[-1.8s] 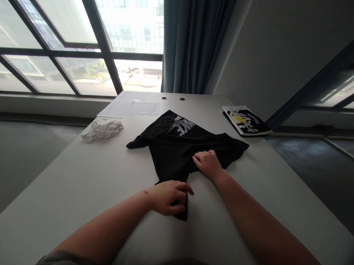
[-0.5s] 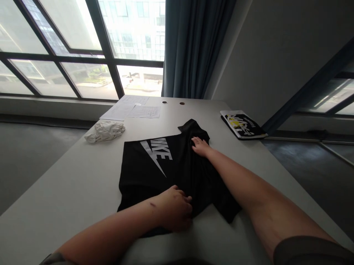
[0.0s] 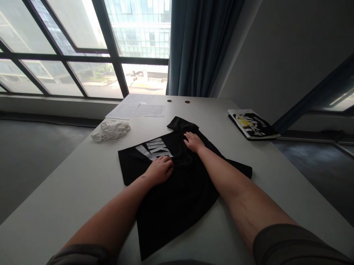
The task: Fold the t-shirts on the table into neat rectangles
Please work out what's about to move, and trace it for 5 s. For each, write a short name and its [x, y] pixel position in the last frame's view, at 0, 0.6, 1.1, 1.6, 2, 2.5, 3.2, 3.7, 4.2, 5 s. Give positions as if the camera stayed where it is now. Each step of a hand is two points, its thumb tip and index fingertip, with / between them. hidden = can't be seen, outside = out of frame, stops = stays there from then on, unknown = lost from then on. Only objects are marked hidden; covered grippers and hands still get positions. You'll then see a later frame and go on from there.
black Nike t-shirt: [180, 180] [180, 179] [184, 174] [185, 179] [186, 184] [184, 183] [183, 181] [182, 179] [181, 179] [184, 183]
left hand: [172, 170]/[174, 168] [166, 160]/[165, 152] [161, 159]/[160, 154] unknown
right hand: [184, 141]/[184, 135] [198, 174]/[197, 166] [207, 165]/[209, 158] [191, 153]/[188, 148] [211, 142]/[210, 138] [192, 151]/[195, 143] [214, 139]/[215, 136] [211, 146]/[212, 140] [208, 147]/[209, 140] [201, 150]/[205, 156]

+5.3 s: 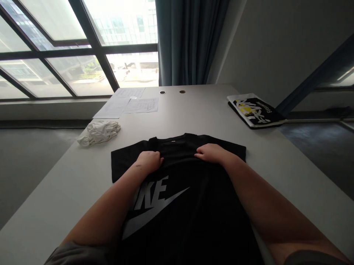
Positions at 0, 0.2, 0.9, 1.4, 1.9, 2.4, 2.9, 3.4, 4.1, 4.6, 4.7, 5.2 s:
black Nike t-shirt: [183, 193] [183, 193] [182, 193] [181, 194] [181, 194] [181, 194] [181, 193] [181, 187] [184, 178] [182, 175] [183, 175] [186, 175]
left hand: [163, 158]/[157, 160] [166, 157]/[162, 154] [173, 154]/[174, 151] [172, 152]/[172, 152] [169, 151]/[170, 147] [165, 148]/[167, 148] [163, 146]/[161, 142] [162, 143]/[158, 134] [156, 126]/[150, 122] unknown
right hand: [194, 156]/[201, 159] [192, 154]/[196, 157] [179, 158]/[177, 149] [180, 150]/[179, 149] [186, 148]/[187, 147] [190, 148]/[187, 148] [192, 142]/[194, 139] [193, 139]/[196, 132] [194, 125]/[195, 120] [197, 124]/[201, 119] [198, 124]/[201, 119] [195, 123]/[197, 117]

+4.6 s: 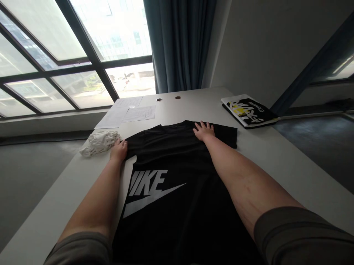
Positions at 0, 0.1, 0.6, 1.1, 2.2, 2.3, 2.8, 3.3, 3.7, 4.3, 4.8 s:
black Nike t-shirt: [183, 180] [183, 180] [185, 179] [185, 176] [185, 184] [185, 184] [186, 179] [184, 180] [183, 182] [183, 194] [184, 190]
right hand: [193, 128]/[196, 123] [193, 128]/[196, 123] [191, 127]/[193, 121] [187, 124]/[188, 119] [168, 189]/[164, 173] [178, 172]/[176, 158] [215, 133]/[219, 128] [217, 141]/[219, 136] [214, 162]/[209, 152] [220, 183]/[215, 169] [222, 171]/[218, 160]

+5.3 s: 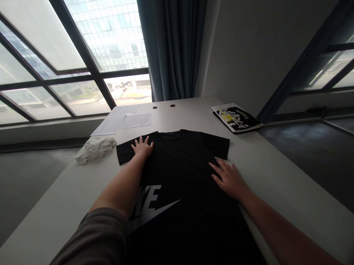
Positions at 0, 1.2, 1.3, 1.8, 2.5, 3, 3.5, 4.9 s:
black Nike t-shirt: [180, 191] [176, 194] [176, 193] [177, 194] [171, 192] [170, 192] [174, 190] [171, 193]
left hand: [153, 142]/[147, 137] [123, 164]/[121, 158] [121, 164]/[119, 158] [122, 162]/[123, 159] [121, 155]/[123, 150] [136, 165]/[142, 158] [132, 164]/[136, 162] [130, 173]/[130, 166]
right hand: [214, 174]/[210, 163] [214, 173]/[211, 164] [215, 173]/[211, 165] [171, 173]/[167, 167] [130, 169]/[127, 163] [144, 144]/[146, 138] [148, 150]/[149, 144] [146, 166]/[143, 163]

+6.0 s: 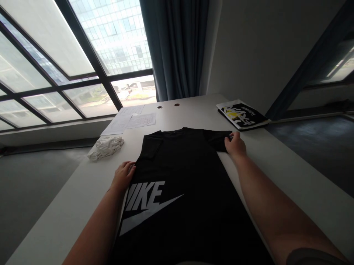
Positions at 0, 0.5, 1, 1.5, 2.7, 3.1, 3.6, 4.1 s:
left hand: [134, 166]/[135, 163] [134, 166]/[136, 163] [134, 166]/[135, 163] [134, 167]/[135, 164] [141, 171]/[143, 162] [141, 169]/[143, 160] [141, 169]/[142, 160] [137, 177]/[138, 168]
right hand: [226, 139]/[230, 134] [214, 140]/[211, 133] [191, 163]/[186, 153] [192, 156]/[191, 146] [192, 139]/[196, 132] [191, 137]/[194, 130] [203, 138]/[201, 134] [217, 171]/[212, 162]

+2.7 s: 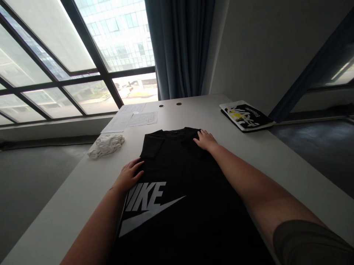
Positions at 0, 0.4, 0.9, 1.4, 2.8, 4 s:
left hand: [142, 171]/[144, 162] [142, 169]/[144, 160] [141, 169]/[143, 160] [138, 177]/[138, 168] [119, 225]/[121, 217] [111, 246]/[117, 242]
right hand: [194, 139]/[198, 132] [193, 138]/[196, 131] [205, 139]/[203, 135] [219, 173]/[214, 164] [160, 152]/[160, 153] [156, 130]/[155, 132]

